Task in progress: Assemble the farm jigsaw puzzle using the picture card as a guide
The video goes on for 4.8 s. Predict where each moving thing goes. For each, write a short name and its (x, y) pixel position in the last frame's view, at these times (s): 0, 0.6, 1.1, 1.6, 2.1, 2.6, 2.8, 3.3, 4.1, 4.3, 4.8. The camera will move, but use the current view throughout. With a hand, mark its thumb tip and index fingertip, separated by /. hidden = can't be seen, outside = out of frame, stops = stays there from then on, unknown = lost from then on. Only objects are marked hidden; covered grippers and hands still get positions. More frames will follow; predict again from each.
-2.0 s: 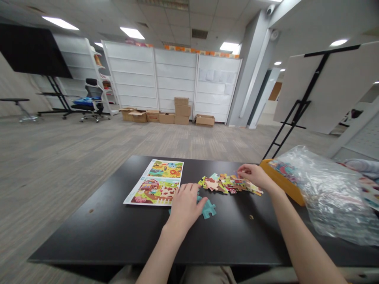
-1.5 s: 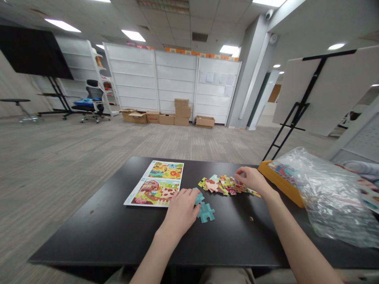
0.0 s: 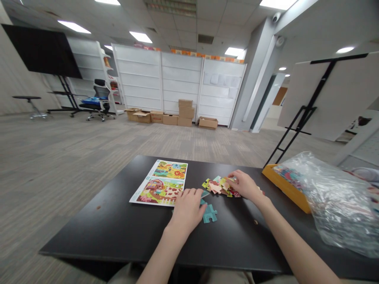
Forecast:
left hand: (204, 203)/(203, 194) (200, 193)/(201, 195) (208, 201)/(207, 194) (206, 215)/(204, 201) (206, 214)/(204, 201) (205, 214)/(204, 201) (205, 213)/(203, 201) (205, 212)/(206, 199) (220, 200)/(215, 183) (216, 202)/(215, 189) (202, 211)/(200, 196)
right hand: (228, 179)/(229, 179) (219, 188)/(216, 186) (234, 178)/(232, 174) (231, 194)/(236, 194) (223, 194)/(217, 184) (226, 186)/(223, 181) (228, 189)/(225, 178) (225, 195)/(222, 179) (219, 187)/(218, 185) (221, 186)/(222, 182) (221, 184)/(219, 181)

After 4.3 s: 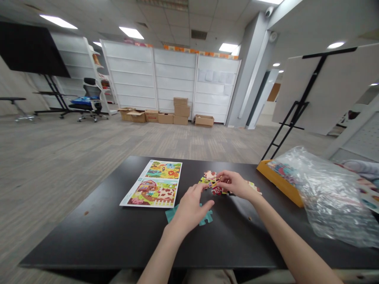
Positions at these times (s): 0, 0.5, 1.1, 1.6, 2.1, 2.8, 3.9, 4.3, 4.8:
mint corner puzzle piece: hidden (189, 207) (196, 198) (202, 188) (228, 196) (223, 197) stops
left hand: (210, 201)/(209, 188) (196, 211)/(194, 196) (200, 202)/(200, 186) (203, 196)/(201, 184) (198, 204)/(197, 188) (194, 202)/(195, 191) (197, 198)/(196, 192) (193, 197)/(191, 190) (184, 194)/(185, 188)
right hand: (215, 184)/(216, 180) (215, 182)/(214, 180) (207, 199)/(202, 191) (209, 187)/(206, 186) (225, 186)/(231, 192) (224, 177)/(223, 178) (203, 207)/(197, 193) (210, 183)/(211, 181) (217, 177)/(219, 176)

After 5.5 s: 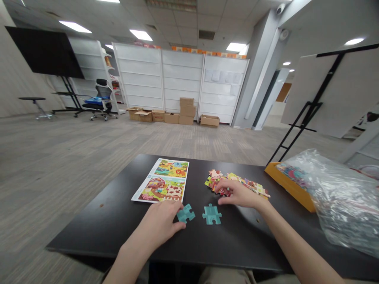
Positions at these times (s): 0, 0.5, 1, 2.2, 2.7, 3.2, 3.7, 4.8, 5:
illustrated picture card: (164, 180) (164, 180) (164, 180) (164, 180) (164, 180) (163, 179) (154, 175) stops
large cow-pattern puzzle piece with teal back: (212, 215) (214, 213) (211, 194) (221, 216) (225, 214) (224, 213) (224, 213) (224, 213) (219, 214)
small spotted puzzle piece with teal back: (186, 214) (195, 213) (195, 203) (207, 196) (206, 196) (208, 199) stops
mint corner puzzle piece: (233, 196) (233, 196) (233, 196) (233, 196) (233, 196) (233, 196) (233, 196) (224, 194) (220, 195)
pile of colorful puzzle pieces: (234, 184) (234, 184) (234, 184) hidden (224, 185) (222, 184) (223, 184) (213, 182) (209, 182)
left hand: (182, 224)/(181, 213) (192, 221)/(192, 216) (188, 196)/(193, 198) (219, 218)/(222, 205) (223, 218)/(224, 212) (188, 199)/(186, 191) (181, 191)/(175, 183) (222, 216)/(217, 196) (218, 217)/(213, 196)
right hand: (217, 201)/(216, 194) (217, 227)/(212, 206) (214, 192)/(208, 195) unknown

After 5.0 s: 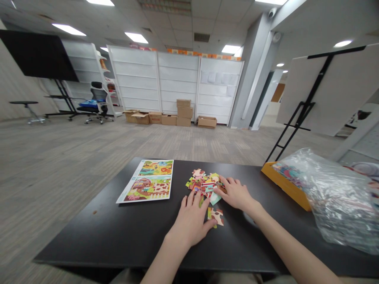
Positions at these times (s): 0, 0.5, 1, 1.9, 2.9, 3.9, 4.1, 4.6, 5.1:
large cow-pattern puzzle piece with teal back: (216, 216) (211, 220) (213, 223) stops
mint corner puzzle piece: (215, 198) (205, 198) (207, 198) (219, 209) (211, 189) (224, 173) (217, 168) (211, 165) (202, 163)
pile of colorful puzzle pieces: (205, 184) (196, 184) (201, 186) stops
left hand: (215, 220)/(210, 198) (205, 218)/(200, 200) (204, 205)/(203, 195) (212, 203)/(213, 192) (208, 192)/(205, 188) (207, 207)/(207, 199) (208, 205)/(207, 197) (215, 204)/(214, 196) (215, 200)/(215, 194)
right hand: (215, 188)/(219, 177) (208, 188)/(212, 178) (211, 190)/(217, 199) (219, 200)/(226, 206) (215, 188)/(213, 182) (229, 172)/(227, 177) (223, 169)/(220, 172) (219, 167)/(214, 170) (208, 166)/(205, 167)

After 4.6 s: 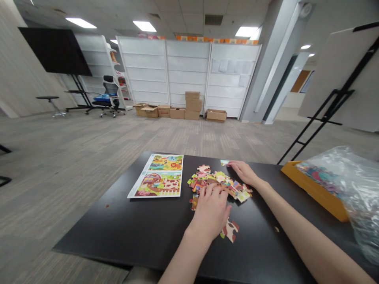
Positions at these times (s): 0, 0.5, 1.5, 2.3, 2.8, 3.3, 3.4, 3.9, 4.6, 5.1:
mint corner puzzle piece: (225, 163) (215, 160) (217, 162) stops
red-striped puzzle piece: hidden hidden (215, 194) (207, 200) (208, 201) (219, 195) (221, 189) (227, 180) (224, 180) (220, 182)
left hand: (230, 206)/(229, 197) (230, 202)/(230, 195) (213, 199)/(212, 184) (207, 210)/(203, 198) (213, 209)/(211, 196) (224, 200)/(223, 180) (223, 197)/(222, 178) (226, 182)/(217, 171) (226, 187)/(217, 180) (218, 186)/(213, 183)
right hand: (232, 164)/(226, 167) (221, 163)/(216, 164) (233, 176)/(230, 177) (223, 190)/(222, 188) (224, 189)/(222, 188) (226, 192)/(226, 195) (227, 185)/(227, 187) (232, 179)/(234, 179) (230, 177)/(229, 178) (228, 181)/(225, 175)

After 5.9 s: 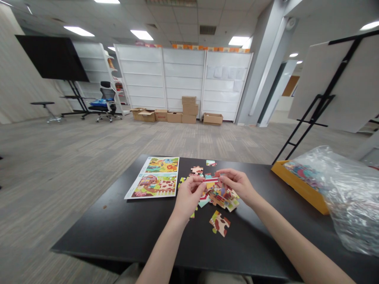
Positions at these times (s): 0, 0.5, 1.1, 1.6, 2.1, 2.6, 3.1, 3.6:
red-striped puzzle piece: (211, 181) (211, 182) (210, 183) (210, 184) (220, 173) (224, 172) (221, 171) (220, 170)
left hand: (210, 183)/(205, 182) (207, 185)/(204, 183) (204, 185)/(204, 183) (205, 187)/(205, 184) (204, 189)/(205, 183) (206, 189)/(208, 188) stops
right hand: (220, 178)/(217, 175) (218, 180)/(215, 176) (217, 190)/(212, 175) (217, 189)/(213, 177) (227, 178)/(223, 171) (229, 174)/(227, 171) (226, 172)/(222, 170) (225, 172)/(221, 170)

